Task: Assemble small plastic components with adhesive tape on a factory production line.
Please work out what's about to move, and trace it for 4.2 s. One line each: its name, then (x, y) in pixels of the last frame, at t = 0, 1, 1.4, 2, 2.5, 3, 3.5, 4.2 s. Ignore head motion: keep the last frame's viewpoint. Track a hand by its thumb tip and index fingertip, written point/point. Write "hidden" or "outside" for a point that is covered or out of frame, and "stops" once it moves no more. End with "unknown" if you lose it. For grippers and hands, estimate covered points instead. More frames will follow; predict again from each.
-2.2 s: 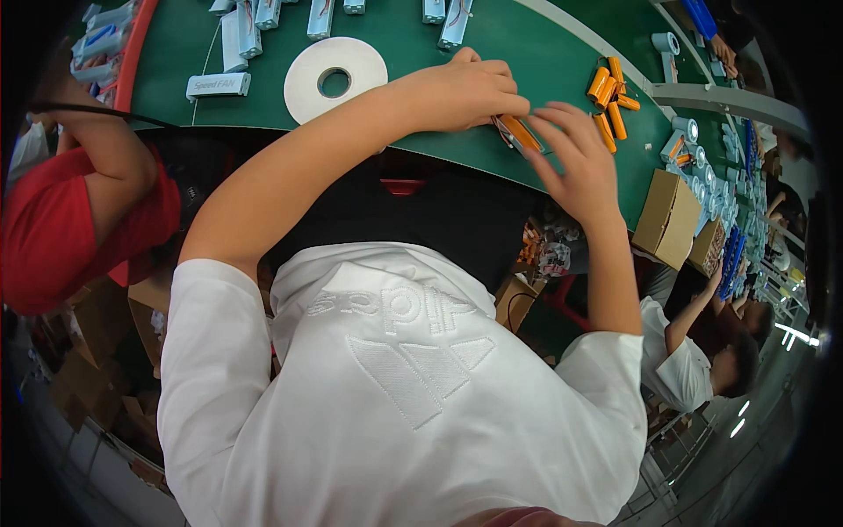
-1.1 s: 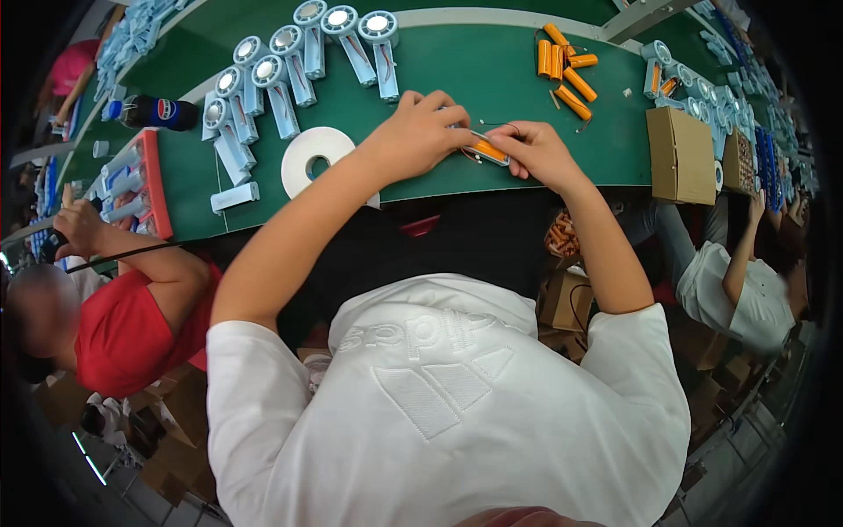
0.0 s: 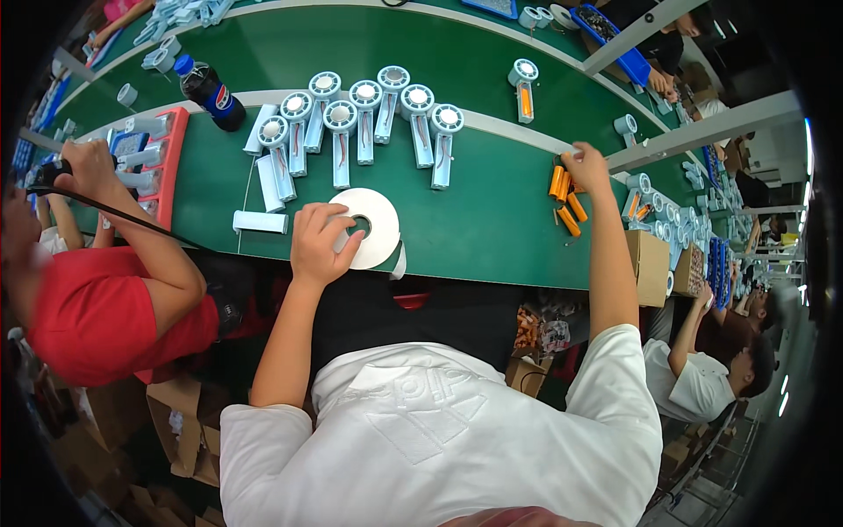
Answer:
white tape roll: (361, 228) (359, 227) (359, 227) (359, 227) (350, 226) (377, 240) (376, 230) (400, 239)
orange battery: (570, 163) (458, 290) (447, 284) (455, 301) (475, 276) (453, 244) (456, 274) (466, 262)
left hand: (357, 232)/(352, 225) (459, 316)/(463, 287) (449, 296)/(460, 269) (439, 304)/(459, 279) (338, 257)/(346, 223) (363, 286)/(366, 252) (388, 277)/(377, 241) (397, 282)/(396, 247)
right hand: (570, 152)/(577, 143) (472, 290)/(485, 272) (471, 294)/(463, 261) (453, 325)/(458, 293) (452, 286)/(471, 255) (441, 261)/(454, 219) (452, 290)/(455, 241) (468, 281)/(471, 237)

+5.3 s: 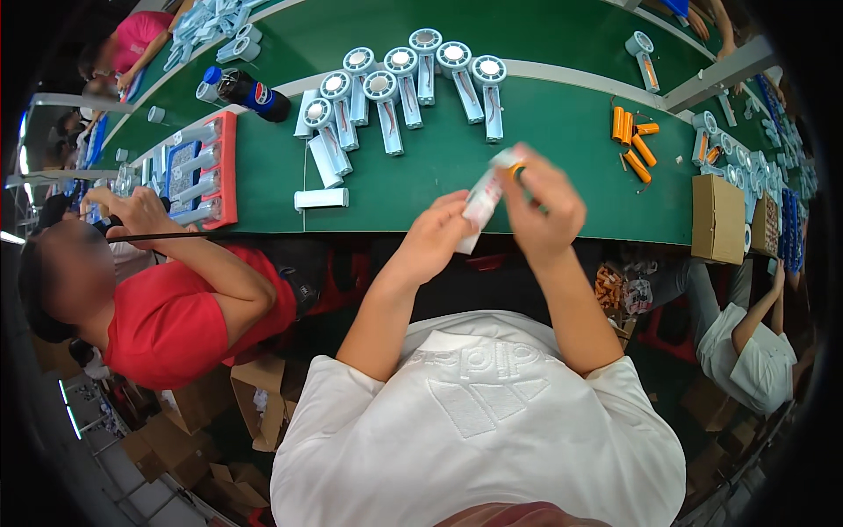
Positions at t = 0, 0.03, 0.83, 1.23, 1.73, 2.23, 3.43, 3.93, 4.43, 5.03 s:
white tape roll: (481, 208) (484, 216) (421, 188) (421, 188) (421, 188) (421, 188) (421, 188) (421, 188) (421, 188) (430, 184)
light blue handheld fan housing: (491, 92) (491, 92) (493, 97) (513, 96) (562, 170) (579, 173) (580, 175) (585, 165) (546, 181) (561, 40)
orange battery: (515, 170) (531, 143) (654, 172) (681, 174) (696, 169) (659, 147) (603, 174) (604, 158) (559, 201) (578, 48)
left hand: (474, 240)/(476, 214) (474, 244)/(479, 219) (466, 109)/(482, 100) (481, 91)/(493, 87) (513, 165)/(521, 163) (539, 195)/(535, 193) (543, 186)/(548, 186) (546, 189)/(557, 188) (529, 213)/(542, 180) (447, 201)/(431, 177)
right hand: (502, 170)/(532, 172) (522, 156)/(558, 150) (611, 191)/(613, 162) (596, 202)/(598, 164) (600, 202)/(626, 178) (582, 213)/(600, 207) (584, 200)/(582, 169) (577, 203)/(574, 201) (571, 197)/(575, 185) (610, 56)/(609, 45)

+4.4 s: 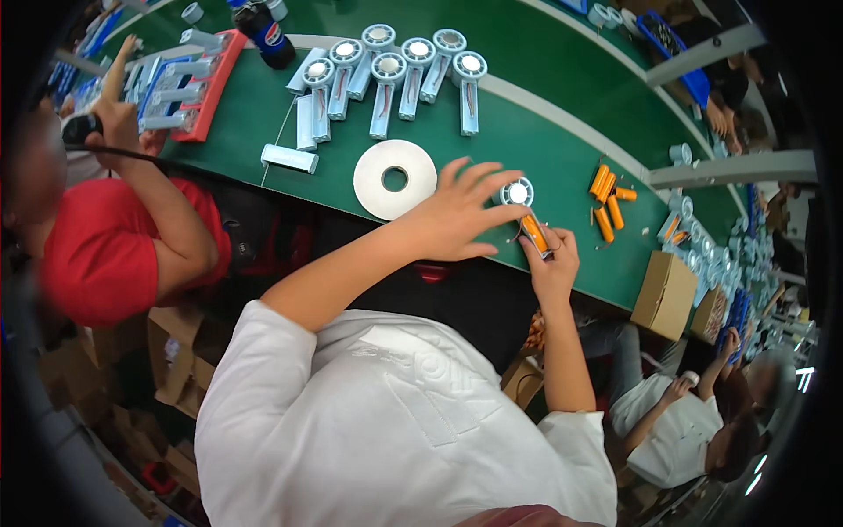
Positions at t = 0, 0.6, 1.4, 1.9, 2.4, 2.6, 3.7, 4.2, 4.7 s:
light blue handheld fan housing: (524, 211) (647, 125) stops
orange battery: (533, 233) (656, 139) stops
orange battery: (599, 179) (599, 179) (672, 200) (518, 255) (455, 244) (456, 263) (434, 251) (430, 243) (437, 245)
left hand: (490, 237)/(514, 210) (415, 202)/(407, 174) (412, 204)/(405, 179) (496, 247)/(514, 256) (452, 255)/(459, 235) (441, 276)/(455, 268) (431, 270)/(442, 242) (432, 262)/(439, 232) (430, 256)/(440, 227)
right hand: (533, 234)/(541, 225) (617, 121)/(620, 112) (658, 215)/(670, 200) (511, 248)/(530, 239) (470, 258)/(478, 226) (464, 254)/(453, 232) (454, 246)/(441, 227) (474, 242)/(464, 215) (432, 271)/(442, 236)

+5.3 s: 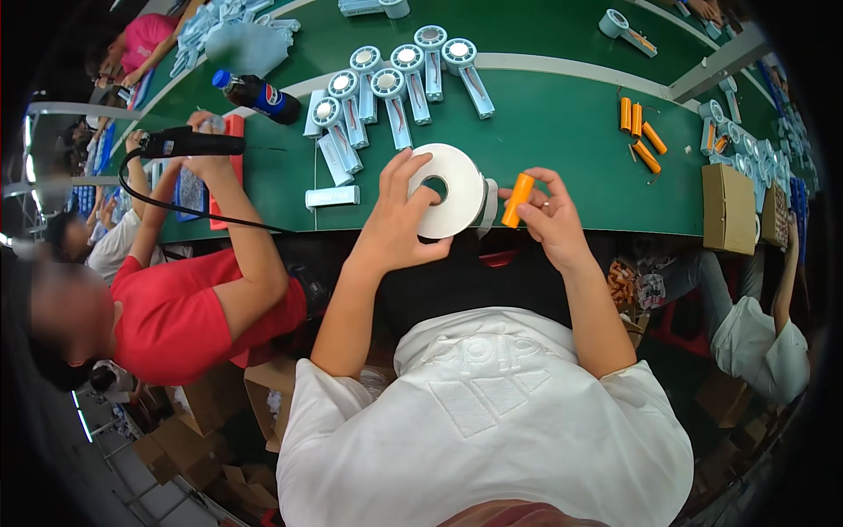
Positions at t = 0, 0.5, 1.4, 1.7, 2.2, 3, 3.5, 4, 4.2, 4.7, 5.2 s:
white tape roll: (441, 191) (425, 176) (472, 191) (489, 197) (433, 179) stops
light blue handheld fan housing: (466, 74) (466, 74) (466, 74) (466, 74) (466, 74) (493, 65) (513, 96) (518, 133) (543, 174) (550, 171) (552, 174)
orange battery: (518, 200) (466, 255) (549, 173) (566, 174) (608, 134) (618, 164) (613, 167) (619, 163) (611, 168) (587, 171) (615, 161)
left hand: (442, 231)/(439, 197) (453, 211)/(428, 190) (504, 240)/(485, 205) (505, 241)/(491, 201) (461, 211)/(439, 180) (455, 77)/(469, 65) (487, 96)/(491, 92) (489, 125)/(495, 123) (516, 172)/(519, 170) (531, 177)/(534, 176) (529, 177)/(533, 173)
right hand: (519, 212)/(526, 171) (474, 260)/(472, 218) (525, 188)/(559, 149) (527, 191)/(571, 161) (590, 143)/(597, 127) (592, 182)/(592, 153) (593, 182)/(592, 151) (610, 171)/(610, 145) (594, 184)/(615, 156) (577, 197)/(593, 184) (602, 179)/(629, 162)

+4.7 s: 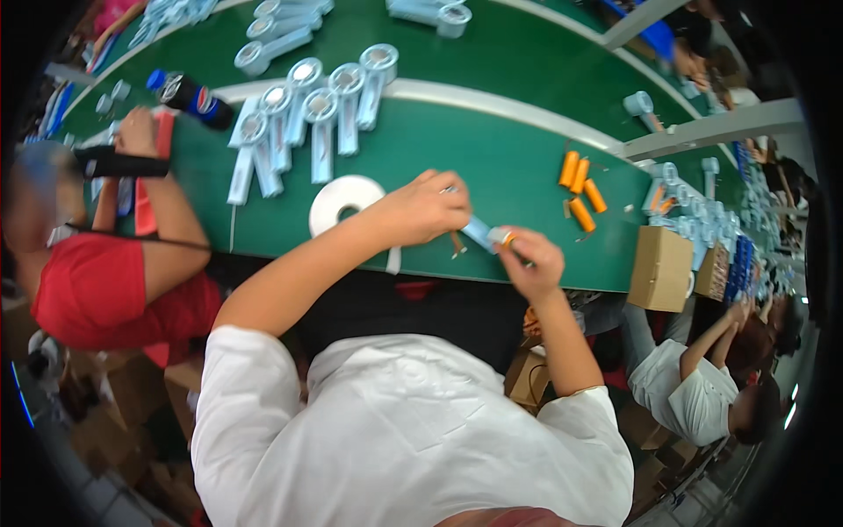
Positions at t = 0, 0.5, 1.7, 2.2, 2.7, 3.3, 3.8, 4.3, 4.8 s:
light blue handheld fan housing: (472, 225) (473, 227) (460, 222) (466, 221) (464, 222) (566, 80) (606, 102) stops
orange battery: (507, 238) (542, 226) hidden (478, 229) (476, 231) (580, 97) (596, 108) (612, 119) (612, 119)
bunch of light blue fan housings: (279, 29) (279, 29) (279, 29) (279, 29) (279, 29) (279, 29) (279, 29) (350, 9) (412, 27)
left hand: (452, 223)/(455, 223) (451, 222)/(455, 220) (440, 226)/(451, 219) (457, 230)/(466, 227) (452, 228)/(462, 221) (326, 214)/(305, 195) (319, 224)/(305, 213) (314, 230)/(304, 223) (315, 216)/(305, 211)
right hand: (498, 248)/(515, 241) (527, 232)/(560, 220) (478, 241)/(476, 214) (492, 239)/(487, 226) (481, 236)/(482, 225) (587, 121)/(593, 117) (400, 66)/(367, 31) (383, 73)/(369, 53) (417, 71)/(427, 57)

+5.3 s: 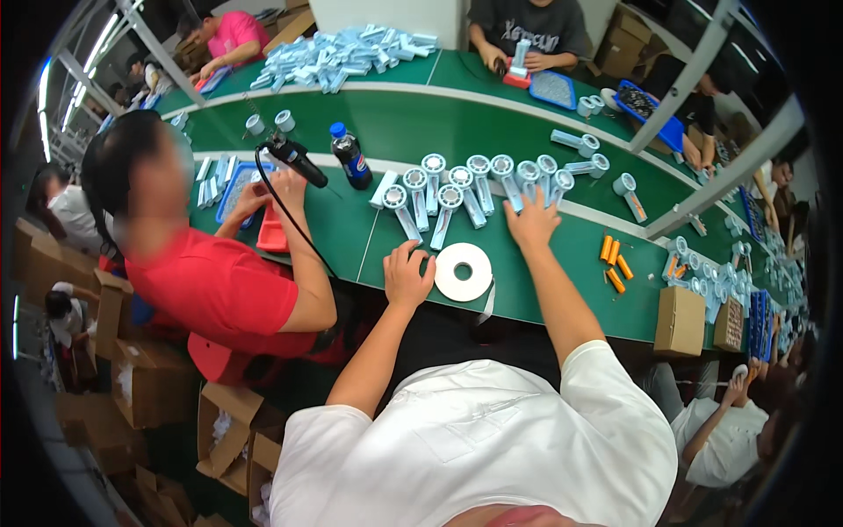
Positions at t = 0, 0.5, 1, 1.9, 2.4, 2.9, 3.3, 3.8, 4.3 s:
orange battery: (606, 248) (606, 248) (595, 271) (568, 318) (572, 311) (523, 302) (518, 307) (535, 312) (519, 287)
bunch of light blue fan housings: (533, 178) (517, 195) (517, 195) (524, 199) (523, 207) stops
left hand: (431, 261)/(424, 258) (427, 262)/(420, 252) (420, 260)/(412, 252) (533, 233)/(544, 223) (552, 315)/(557, 299) (522, 316)/(518, 297) (517, 325)/(513, 307) (474, 311)/(478, 286) (472, 311)/(468, 285)
right hand: (506, 204)/(521, 196) (534, 231)/(553, 210) (601, 239)/(607, 235) (573, 297)/(565, 293) (577, 293)/(563, 287) (566, 307)/(558, 279) (530, 331)/(532, 295) (525, 325)/(538, 299) (516, 302)/(520, 269)

